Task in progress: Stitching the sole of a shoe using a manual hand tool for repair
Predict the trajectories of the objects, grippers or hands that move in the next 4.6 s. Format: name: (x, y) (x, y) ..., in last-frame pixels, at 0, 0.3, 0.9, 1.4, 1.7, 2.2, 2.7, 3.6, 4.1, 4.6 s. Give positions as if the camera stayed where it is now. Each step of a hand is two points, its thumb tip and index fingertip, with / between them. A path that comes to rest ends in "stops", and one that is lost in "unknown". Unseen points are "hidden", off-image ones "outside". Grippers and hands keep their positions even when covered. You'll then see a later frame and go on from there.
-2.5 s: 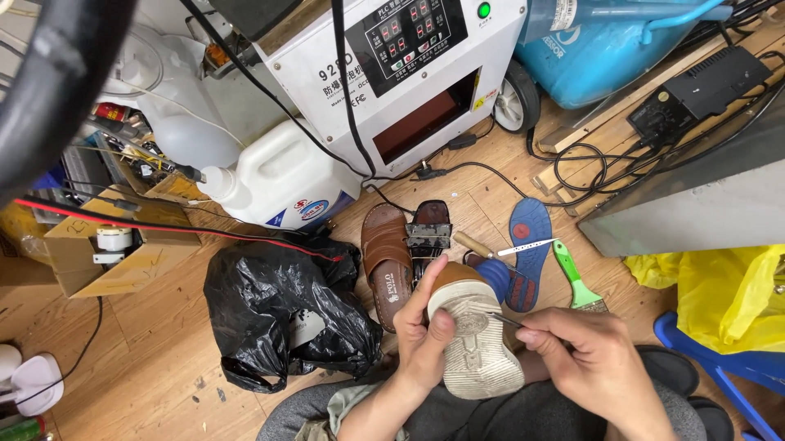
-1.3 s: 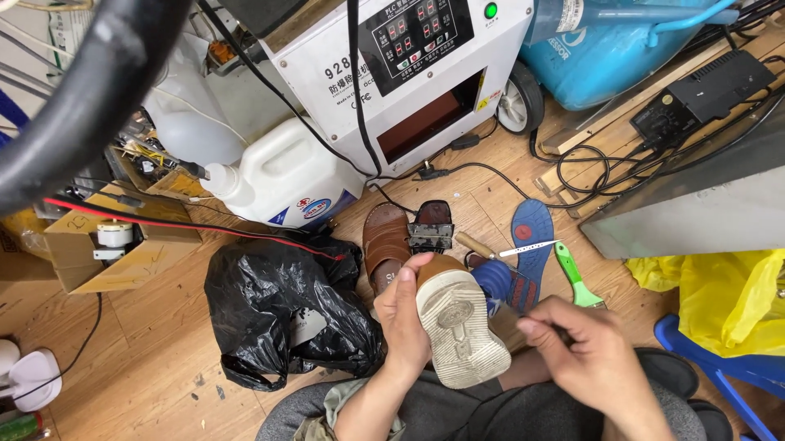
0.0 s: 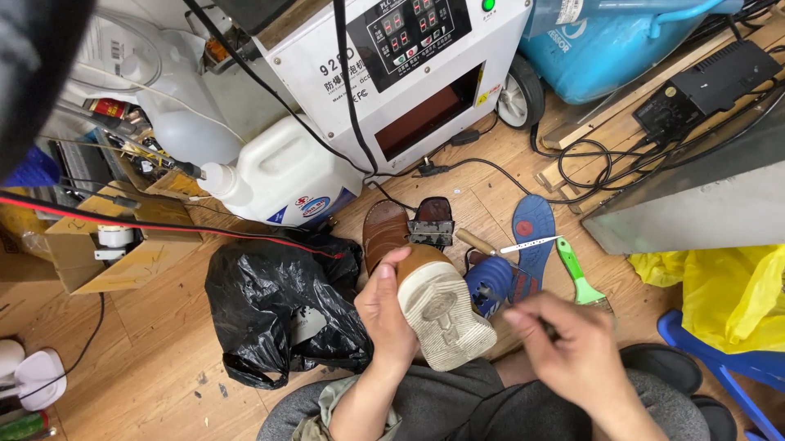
thin metal hand tool: (534, 321) (483, 317) (528, 317) (489, 315) (485, 316) (516, 298) (478, 317) (504, 306) (475, 314) (523, 279)
left hand: (385, 271)/(409, 252) (398, 273)/(420, 256) (397, 275)/(419, 257) (400, 276)/(422, 258) (404, 276)/(426, 260) (393, 273)/(415, 257) (402, 276)/(423, 261) (388, 272)/(412, 257) (400, 276)/(421, 261) (391, 266)/(414, 251)
right hand: (511, 315)/(513, 321) (494, 328)/(495, 331) (512, 310)/(510, 318) (497, 325)/(501, 330) (492, 324)/(496, 328) (523, 308)/(517, 296) (486, 329)/(482, 314) (512, 321)/(507, 308) (485, 326)/(481, 314) (535, 297)/(530, 287)

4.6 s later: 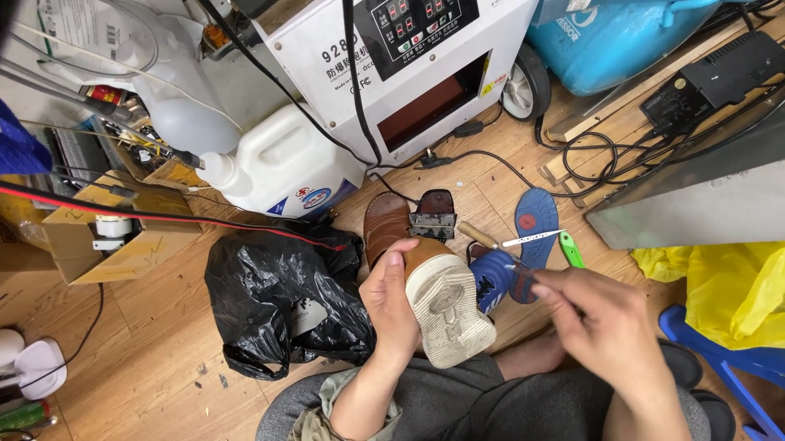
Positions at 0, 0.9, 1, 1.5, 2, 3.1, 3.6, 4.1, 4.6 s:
thin metal hand tool: (529, 273) (473, 300) (469, 306) (472, 301) (474, 295) (476, 290) (463, 306) (477, 293) (476, 289)
right hand: (540, 291)/(536, 281) (494, 309)/(492, 299) (485, 315)/(483, 306) (490, 314)/(487, 298) (493, 308)/(493, 293) (495, 303)/(495, 291) (481, 317)/(480, 302) (497, 307)/(495, 295) (496, 305)/(496, 291)

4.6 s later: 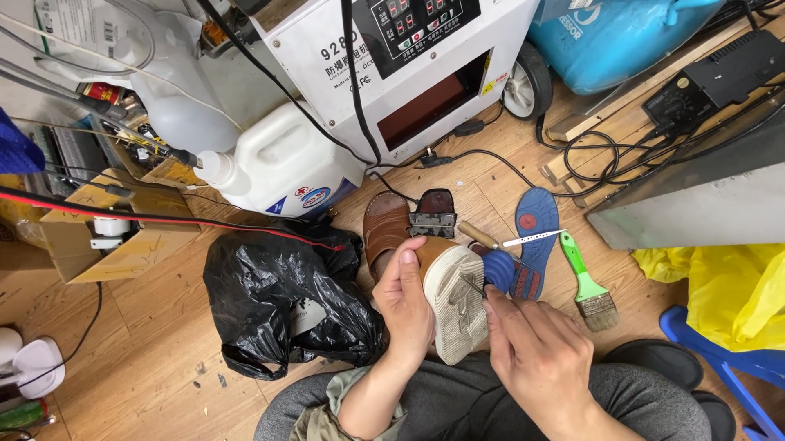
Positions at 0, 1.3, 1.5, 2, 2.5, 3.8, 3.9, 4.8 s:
thin metal hand tool: (476, 289) (471, 291) (463, 308) (460, 305) (459, 305) (456, 309) (459, 304) (461, 299)
right hand: (497, 304)/(496, 291) (492, 314)/(487, 295) (482, 327)/(477, 307) (478, 324)/(476, 303) (479, 322)/(475, 304) (474, 328)/(470, 307) (478, 324)/(474, 303) (488, 319)/(478, 300)

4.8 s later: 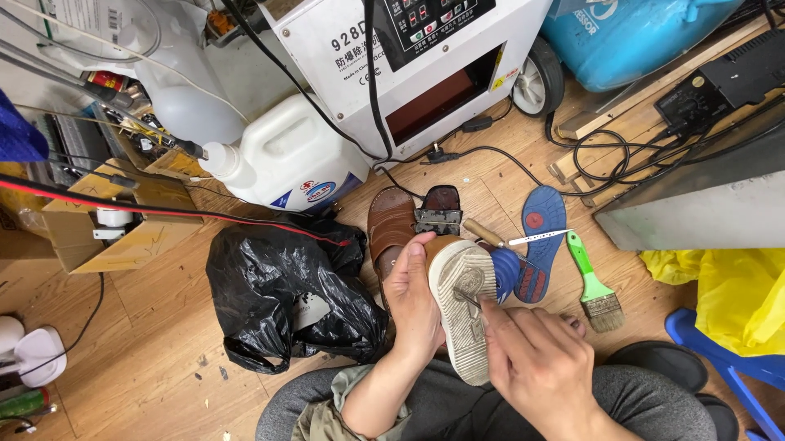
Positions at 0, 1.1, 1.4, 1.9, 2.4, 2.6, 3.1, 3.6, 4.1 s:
thin metal hand tool: (470, 299) (495, 287) (489, 294) (484, 298) (484, 298) (484, 299) (502, 293) (486, 296) (497, 293)
left hand: (416, 249)/(436, 236) (405, 253)/(427, 239) (394, 260)/(414, 244) (389, 268)/(413, 252) (385, 268)/(409, 252) (388, 269)/(412, 254) (383, 268)/(407, 253) (388, 270)/(412, 255) (383, 266)/(407, 251)
right hand: (496, 320)/(487, 300) (510, 310)/(506, 296) (506, 312)/(504, 294) (506, 316)/(498, 298) (503, 318)/(498, 297) (500, 317)/(494, 298) (520, 308)/(509, 291) (504, 314)/(493, 294) (515, 309)/(505, 290)

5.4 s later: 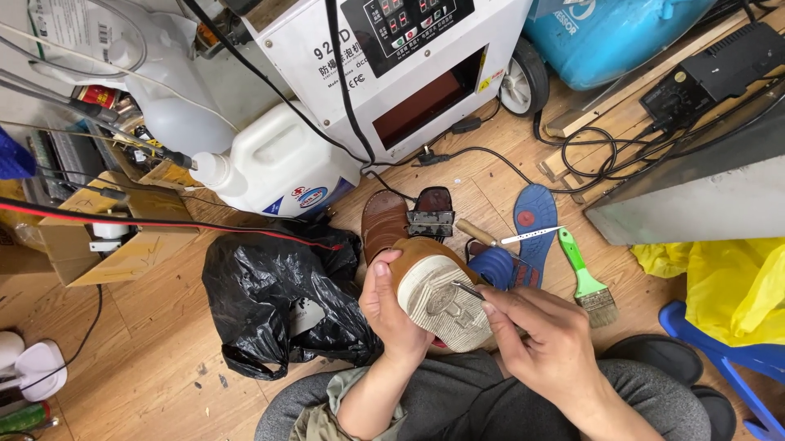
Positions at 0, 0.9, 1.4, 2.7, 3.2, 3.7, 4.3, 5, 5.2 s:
thin metal hand tool: (472, 292) (495, 279) (478, 290) (476, 290) (478, 283) (477, 290) (470, 289) (468, 292) (473, 287)
left hand: (378, 269)/(402, 256) (372, 268)/(396, 254) (371, 269)/(395, 253) (368, 273)/(391, 258) (368, 271)/(390, 256) stops
right hand: (493, 308)/(482, 291) (509, 294)/(500, 279) (498, 310)/(490, 290) (490, 308)/(484, 288) (496, 299)/(492, 283) (495, 305)/(490, 287) (490, 307)/(484, 291) (488, 310)/(479, 290) (491, 305)/(484, 287)

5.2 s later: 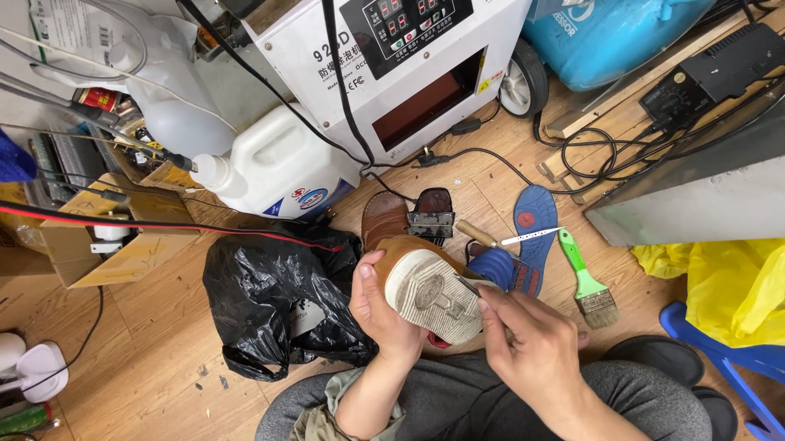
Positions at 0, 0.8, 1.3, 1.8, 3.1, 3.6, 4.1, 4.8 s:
tan shoe with ribbed white sole: (435, 293) (432, 294) (434, 294) (435, 293) (431, 292) (432, 294) (454, 310) (480, 317)
thin metal hand tool: (472, 288) (468, 296) (463, 300) (497, 262) (462, 297) (488, 266) (483, 276) (526, 270)
left hand: (363, 272)/(384, 256) (360, 271)/(381, 256) (361, 272)/(382, 257) (360, 268)/(381, 254) (357, 268)/(378, 253) (356, 271)/(377, 256) (367, 259)/(395, 234) (421, 270)/(419, 224)
right hand: (490, 306)/(483, 288) (487, 310)/(480, 294) (482, 313)/(472, 298) (514, 282)/(509, 268) (482, 316)/(472, 297) (505, 289)/(496, 272) (493, 298)/(480, 281) (481, 304)/(471, 266)

